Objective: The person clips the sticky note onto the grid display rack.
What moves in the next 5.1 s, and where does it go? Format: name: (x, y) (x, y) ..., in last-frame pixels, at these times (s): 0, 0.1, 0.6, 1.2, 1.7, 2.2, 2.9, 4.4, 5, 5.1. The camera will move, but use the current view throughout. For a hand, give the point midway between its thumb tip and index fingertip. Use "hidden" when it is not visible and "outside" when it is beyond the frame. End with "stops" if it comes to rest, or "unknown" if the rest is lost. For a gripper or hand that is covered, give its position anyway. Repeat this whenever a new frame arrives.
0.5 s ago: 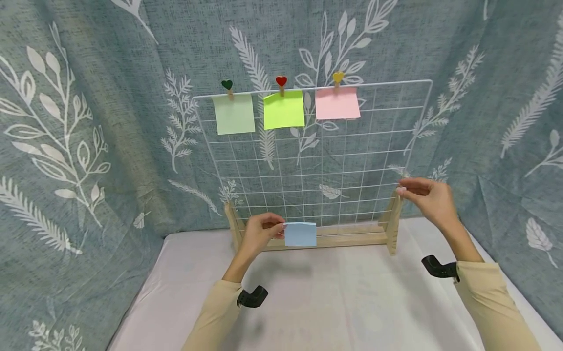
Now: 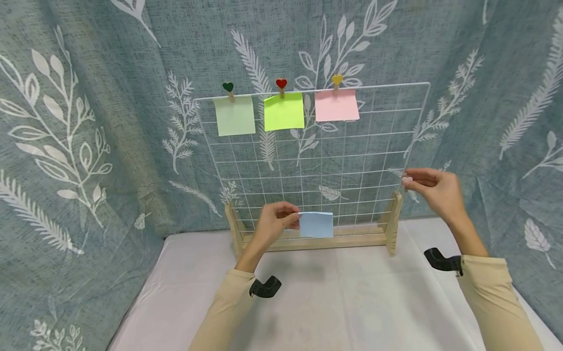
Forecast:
light blue sticky note: (317, 224) (319, 222) (323, 219) (339, 209) (346, 201) (355, 190) (376, 164) (394, 113) (399, 103) (398, 104)
pale pink heart clothespin: (406, 182) (407, 180) (408, 177) (407, 162) (412, 147) (416, 132) (416, 105) (404, 72) (401, 79) (399, 80)
left hand: (290, 213) (292, 211) (297, 203) (311, 193) (316, 187) (324, 175) (342, 149) (357, 103) stops
right hand: (390, 176) (390, 175) (391, 170) (389, 156) (395, 141) (398, 127) (399, 101) (385, 70) (382, 75) (381, 77)

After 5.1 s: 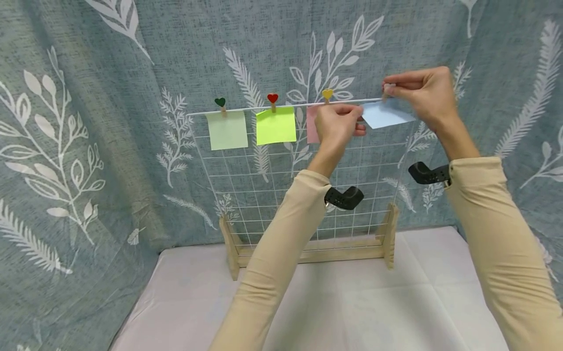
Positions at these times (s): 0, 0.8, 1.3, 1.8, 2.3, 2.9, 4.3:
left hand: (349, 110) (350, 108) (349, 107) (351, 115) (351, 120) (354, 134) (326, 175)
right hand: (369, 88) (364, 92) (365, 93) (377, 88) (379, 98) (369, 121) (341, 178)

